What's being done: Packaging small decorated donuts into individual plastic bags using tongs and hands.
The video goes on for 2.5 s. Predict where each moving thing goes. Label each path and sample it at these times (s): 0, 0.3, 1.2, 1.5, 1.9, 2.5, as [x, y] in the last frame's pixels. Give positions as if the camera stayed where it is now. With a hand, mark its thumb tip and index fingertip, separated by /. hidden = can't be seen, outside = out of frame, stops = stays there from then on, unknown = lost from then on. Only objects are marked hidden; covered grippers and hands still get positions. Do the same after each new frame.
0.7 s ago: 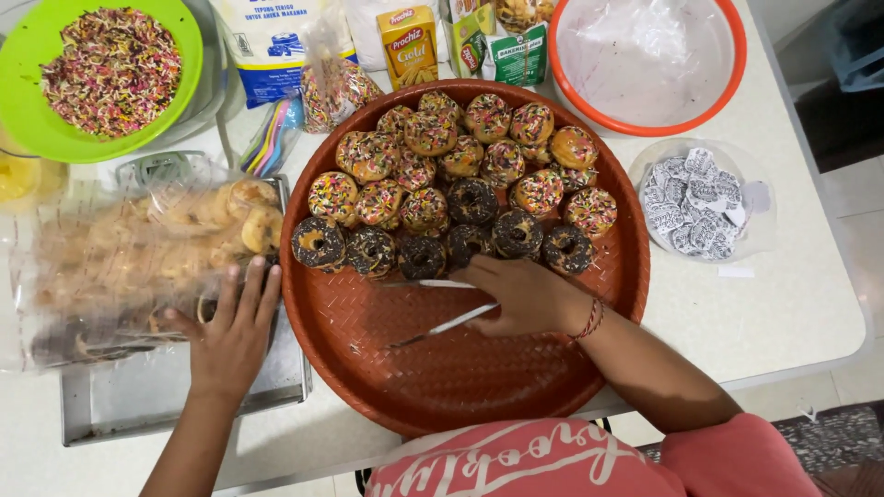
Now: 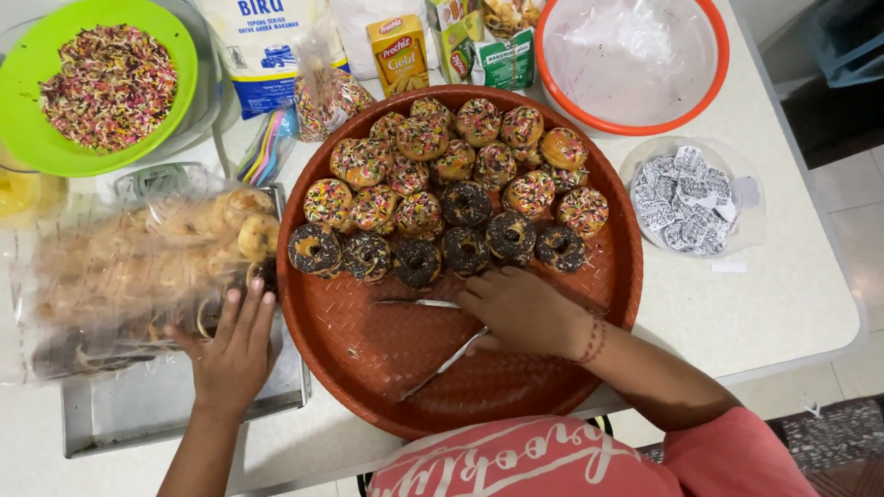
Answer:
small clear plastic bag: hidden hidden [612, 38] [613, 38] [604, 47] [463, 203]
left hand: [265, 324]/[273, 292] [306, 277]/[285, 287] [373, 205]/[379, 194] [375, 202]/[380, 192] [380, 199]/[386, 190] [449, 187]/[449, 182]
right hand: [469, 350]/[457, 297] [517, 222]/[527, 184] [610, 65]/[602, 53] [634, 18]/[621, 15] [606, 25]/[605, 33] [460, 141]/[448, 161]

